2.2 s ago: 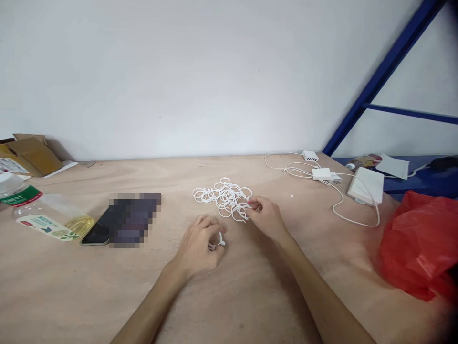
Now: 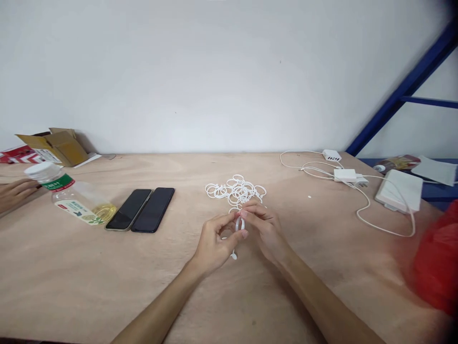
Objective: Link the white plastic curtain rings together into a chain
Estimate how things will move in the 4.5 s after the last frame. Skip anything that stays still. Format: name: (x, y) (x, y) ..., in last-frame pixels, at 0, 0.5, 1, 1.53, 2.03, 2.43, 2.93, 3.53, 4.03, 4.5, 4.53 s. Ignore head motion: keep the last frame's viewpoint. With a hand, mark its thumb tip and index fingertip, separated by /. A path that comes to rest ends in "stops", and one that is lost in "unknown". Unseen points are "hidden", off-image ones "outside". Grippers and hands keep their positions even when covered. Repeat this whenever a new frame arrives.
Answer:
white plastic curtain ring: (240, 224) (236, 224) (238, 219) (232, 226) (222, 238) (215, 247) hidden hidden hidden hidden hidden
white plastic curtain ring: (235, 213) (235, 213) (235, 213) (235, 215) (235, 216) (222, 216) (234, 224) (234, 226) (227, 240) stops
white plastic curtain ring: hidden hidden hidden hidden hidden hidden hidden hidden (242, 207) (226, 218) (227, 219)
left hand: (247, 230)/(247, 221) (182, 196)/(171, 186) (204, 198)/(205, 193) (240, 229)/(235, 204) unknown
right hand: (241, 211)/(241, 216) (238, 210)/(236, 214) (239, 208)/(236, 208) (237, 211)/(231, 214) (240, 223)/(233, 222) (230, 224)/(223, 226) (235, 211)/(232, 213) (239, 212)/(240, 220) (249, 205)/(248, 203) (232, 218)/(231, 211) (232, 220)/(231, 211)

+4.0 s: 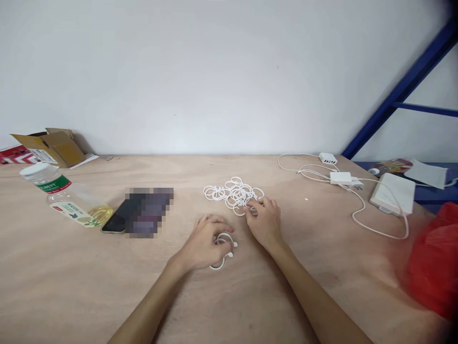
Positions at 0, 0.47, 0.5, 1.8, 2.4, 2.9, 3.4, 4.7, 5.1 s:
white plastic curtain ring: (240, 209) (225, 220) (225, 221) (235, 233) (237, 229) (220, 227) (217, 233) hidden hidden
white plastic curtain ring: hidden hidden hidden hidden hidden (257, 210) (258, 213) (228, 221) (233, 227)
left hand: (229, 243)/(236, 232) (223, 213)/(224, 210) (222, 212)/(224, 212) (245, 238)/(245, 229) (246, 236)/(243, 229) (223, 236)/(235, 220) (226, 235)/(231, 231) (230, 223)/(230, 210) (241, 235)/(237, 216)
right hand: (247, 207)/(246, 205) (230, 220)/(229, 213) (230, 222)/(229, 213) (235, 222)/(237, 230) (236, 218)/(233, 224) (255, 202)/(252, 204) (256, 215)/(254, 219) (228, 223)/(229, 235) (234, 216)/(230, 218)

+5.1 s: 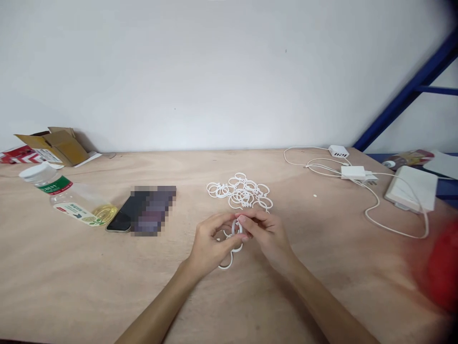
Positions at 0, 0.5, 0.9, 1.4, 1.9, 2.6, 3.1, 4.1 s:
white plastic curtain ring: (261, 205) (261, 205) (260, 207) (261, 207) (246, 226) (237, 229) (221, 230) hidden
white plastic curtain ring: hidden hidden hidden hidden (266, 205) (266, 205) (263, 207) (240, 210)
left hand: (247, 236)/(242, 216) (244, 237)/(244, 242) (224, 237)/(239, 226) (236, 227)/(236, 242) (244, 236)/(243, 209) (249, 239)/(250, 223) (219, 231)/(229, 221) (235, 213)/(231, 223)
right hand: (239, 216)/(235, 218) (238, 220)/(238, 231) (265, 198)/(262, 199) (259, 211)/(259, 214) (244, 215)/(243, 211) (240, 223)/(239, 227) (256, 209)/(254, 206) (244, 213)/(242, 206)

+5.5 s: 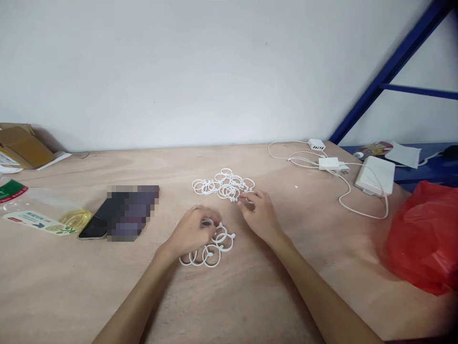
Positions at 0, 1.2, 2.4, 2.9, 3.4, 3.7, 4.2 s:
white plastic curtain ring: (244, 199) (228, 212) (210, 219) hidden hidden hidden hidden
white plastic curtain ring: hidden hidden hidden (233, 203) (225, 213) (226, 211) (227, 215)
left hand: (209, 226)/(222, 223) (228, 220)/(227, 202) (216, 218)/(224, 206) (209, 217)/(214, 223) (230, 222)/(227, 203) (227, 218)/(231, 204) (229, 222)/(233, 224)
right hand: (240, 202)/(237, 197) (226, 208)/(227, 216) (230, 202)/(225, 203) (237, 208)/(233, 208) (227, 205)/(231, 217) (226, 209)/(224, 204) (227, 211)/(228, 217)

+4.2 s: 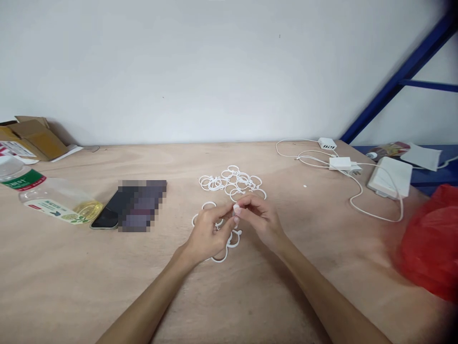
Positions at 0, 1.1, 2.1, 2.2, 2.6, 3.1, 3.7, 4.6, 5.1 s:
white plastic curtain ring: (235, 211) (212, 211) hidden hidden hidden hidden hidden hidden hidden
white plastic curtain ring: hidden (240, 199) (226, 204) (228, 203) (236, 205) (248, 211) (217, 208) hidden hidden
white plastic curtain ring: (231, 190) (231, 190) (231, 190) (231, 190) (231, 190) (231, 190) (231, 190) (231, 201) (232, 214)
left hand: (237, 218)/(241, 220) (220, 207)/(213, 206) (237, 206)/(238, 210) (232, 201)/(235, 209) (229, 199)/(232, 214) (242, 208)/(245, 226) (211, 201)/(210, 215) (226, 205)/(227, 193) (236, 204)/(235, 220)
right hand: (236, 207)/(237, 212) (241, 205)/(236, 206) (233, 216)/(237, 215) (235, 215)/(240, 214) (247, 192)/(239, 190) (250, 193)/(244, 200) (249, 188)/(244, 196) (237, 201)/(231, 202) (237, 204)/(230, 202)

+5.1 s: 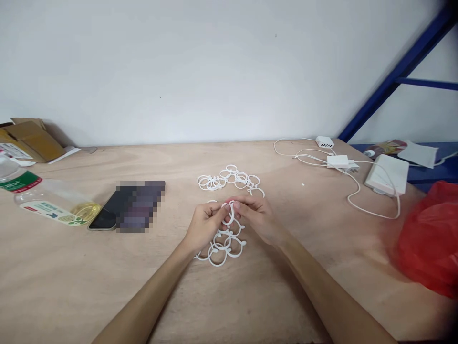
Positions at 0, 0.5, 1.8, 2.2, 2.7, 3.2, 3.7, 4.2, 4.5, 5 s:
white plastic curtain ring: (258, 194) (258, 194) (226, 198) (229, 211) (231, 218) (224, 211) hidden hidden hidden hidden
white plastic curtain ring: hidden hidden (254, 181) (254, 181) (254, 181) (254, 181) (256, 189) (249, 191) (244, 193) (223, 199)
left hand: (233, 204)/(233, 219) (240, 217)/(239, 202) (234, 209)/(223, 190) (239, 217)/(221, 215) (240, 220)/(221, 226) (227, 216)/(225, 206) (223, 220)/(230, 206) (200, 196)/(197, 185) (175, 189)/(163, 178) (232, 206)/(225, 185)
right hand: (234, 203)/(227, 202) (238, 196)/(232, 204) (232, 207)/(230, 210) (238, 196)/(229, 199) (233, 200)/(231, 207) (248, 190)/(243, 188) (257, 193)/(254, 194) (248, 194)/(247, 197) (244, 195)/(244, 199) (231, 197)/(231, 209)

